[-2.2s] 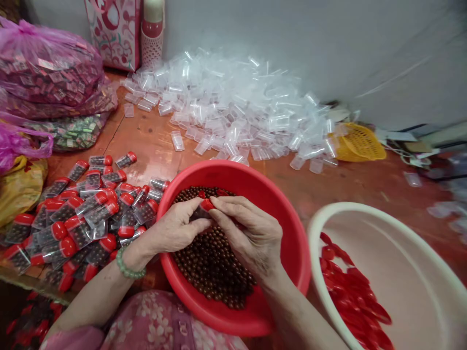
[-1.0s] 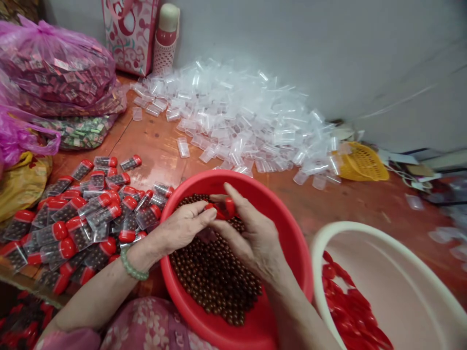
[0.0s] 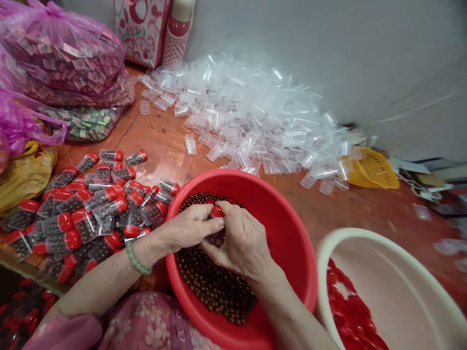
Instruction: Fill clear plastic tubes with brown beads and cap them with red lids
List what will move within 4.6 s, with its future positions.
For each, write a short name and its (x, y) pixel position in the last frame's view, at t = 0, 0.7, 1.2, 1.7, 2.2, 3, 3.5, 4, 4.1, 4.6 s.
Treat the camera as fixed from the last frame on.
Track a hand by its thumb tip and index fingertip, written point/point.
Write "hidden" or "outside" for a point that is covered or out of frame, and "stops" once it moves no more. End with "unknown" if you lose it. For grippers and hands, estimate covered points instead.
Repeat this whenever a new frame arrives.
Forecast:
clear plastic tube: (190, 145) (190, 145) (201, 159) (215, 179) (234, 205) hidden hidden hidden hidden (221, 242)
clear plastic tube: hidden hidden hidden hidden (272, 207) hidden hidden hidden hidden (237, 252)
left hand: (238, 225)/(231, 227) (136, 180)/(133, 169) (202, 141)/(196, 133) unknown
right hand: (204, 229)/(212, 203) (243, 206)/(236, 198) (237, 206)/(230, 203) (279, 188)/(266, 177) (270, 209)/(262, 202) (234, 212)/(227, 214) (223, 238)/(218, 241) (228, 263)/(213, 264) (235, 270)/(218, 269) (242, 267)/(239, 261)

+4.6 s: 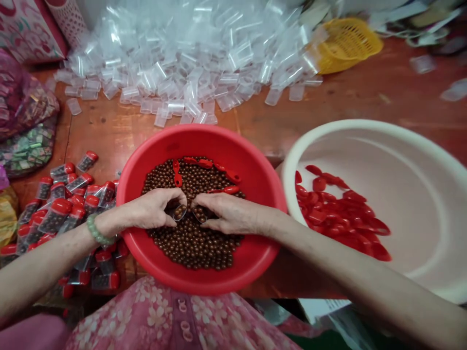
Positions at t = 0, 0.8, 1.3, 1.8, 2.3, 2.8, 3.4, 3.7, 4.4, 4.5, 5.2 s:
clear plastic tube: (179, 211) (155, 191) (139, 190) (140, 189) (141, 189) (141, 190) (143, 188) (143, 191) (144, 191) (147, 191) (140, 196)
clear plastic tube: (198, 212) (192, 209) (188, 212) stops
red plastic lid: hidden hidden hidden (169, 169) (153, 179) (148, 177) (145, 178) (143, 183) (155, 180) (161, 176) (147, 179)
left hand: (177, 224)/(185, 212) (164, 208)/(165, 187) (152, 196)/(162, 178) (156, 195)/(162, 181) (159, 194)/(166, 180) (159, 192)/(165, 181) (158, 192)/(167, 180) (159, 193)/(169, 181) (149, 171)/(159, 182) (152, 172)/(161, 183) (129, 162)/(170, 174)
right hand: (207, 224)/(201, 219) (201, 212)/(193, 205) (174, 183)/(175, 184) (170, 173)/(168, 171) (163, 182)/(150, 173) (157, 182)/(145, 178) (155, 181)/(146, 177) (152, 186)/(144, 185) (156, 182)/(157, 167) (157, 178)/(164, 159) (142, 205)/(138, 173)

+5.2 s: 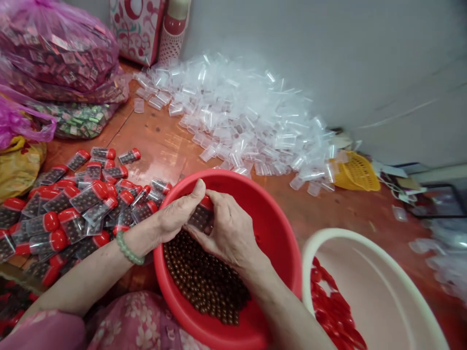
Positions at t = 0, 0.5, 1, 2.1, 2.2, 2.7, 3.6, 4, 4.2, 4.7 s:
clear plastic tube: (200, 216) (197, 227) hidden hidden hidden hidden hidden hidden hidden hidden
clear plastic tube: (213, 246) (213, 246) (213, 246) (214, 248) (217, 248) (219, 223) (231, 220) (234, 226) (228, 223) (222, 216)
red plastic lid: hidden hidden hidden hidden hidden (219, 195) (271, 212) (248, 210) (234, 207) (247, 213)
left hand: (204, 179)/(231, 208) (204, 193)/(223, 207) (129, 220)/(125, 201) (213, 264)/(232, 247) (215, 264)/(233, 246) (228, 242)/(231, 236) (250, 239)/(240, 227) (248, 246)/(240, 240) (243, 242)/(235, 237) (239, 232)/(228, 227)
right hand: (184, 221)/(200, 191) (184, 230)/(192, 194) (237, 208)/(230, 201) (226, 260)/(210, 246) (233, 256)/(218, 238) (227, 205)/(220, 199) (273, 211)/(271, 200) (261, 208)/(236, 197) (239, 209)/(220, 197) (247, 215)/(240, 206)

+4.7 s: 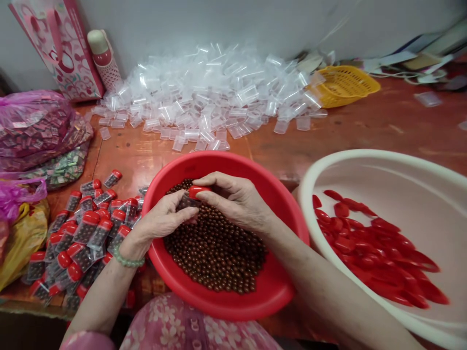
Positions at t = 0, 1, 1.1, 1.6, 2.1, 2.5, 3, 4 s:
clear plastic tube: (188, 202) (186, 199) (185, 198) (185, 198) (185, 197) (179, 193) (180, 199) (183, 194)
red plastic lid: (198, 193) (195, 191) (200, 191) (194, 180) (181, 184) (176, 183) (178, 183) (180, 179)
left hand: (203, 210)/(199, 209) (197, 207)/(194, 207) (195, 205)/(193, 204) (193, 210)/(194, 201) (192, 204)/(191, 204) (183, 198)/(183, 201) (175, 180)/(187, 194) (151, 170)/(183, 185)
right hand: (197, 194)/(192, 188) (193, 193)/(192, 188) (196, 193)/(195, 188) (193, 183)/(195, 175) (180, 184)/(184, 183) (168, 211)/(175, 179) (168, 209)/(173, 177) (173, 204)/(176, 171)

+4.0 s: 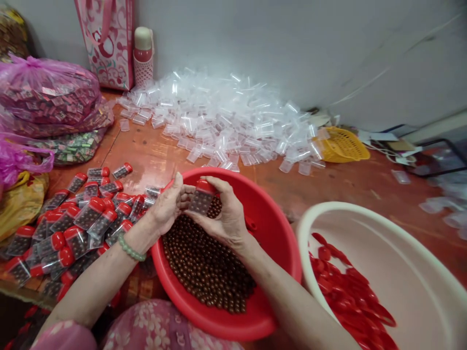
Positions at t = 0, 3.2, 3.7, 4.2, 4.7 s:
bunch of clear plastic tubes: hidden (241, 173) (208, 198) (216, 201) (208, 201)
left hand: (178, 169)/(204, 193) (238, 198)/(247, 163) (204, 213)/(209, 191) (205, 211)/(198, 199) (197, 234)/(199, 228)
right hand: (189, 208)/(207, 177) (234, 188)/(241, 150) (224, 208)/(220, 182) (237, 243)/(239, 248) (237, 225)/(220, 214)

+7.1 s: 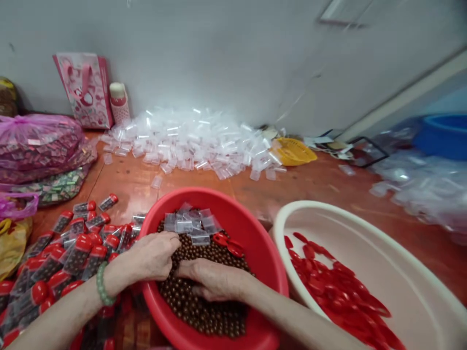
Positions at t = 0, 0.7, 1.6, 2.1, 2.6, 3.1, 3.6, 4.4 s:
clear plastic tube: hidden (184, 270) (185, 261) (187, 257) (195, 260) (195, 266) (200, 272) (194, 263)
red plastic lid: hidden hidden hidden (225, 239) (222, 239) (207, 255) (211, 252) (197, 251)
left hand: (170, 258)/(181, 255) (203, 281)/(205, 269) (194, 271)/(197, 262) (198, 267)/(199, 258) (206, 275)/(210, 267) (205, 276)/(209, 267) (208, 284)/(213, 275) (204, 281)/(207, 270)

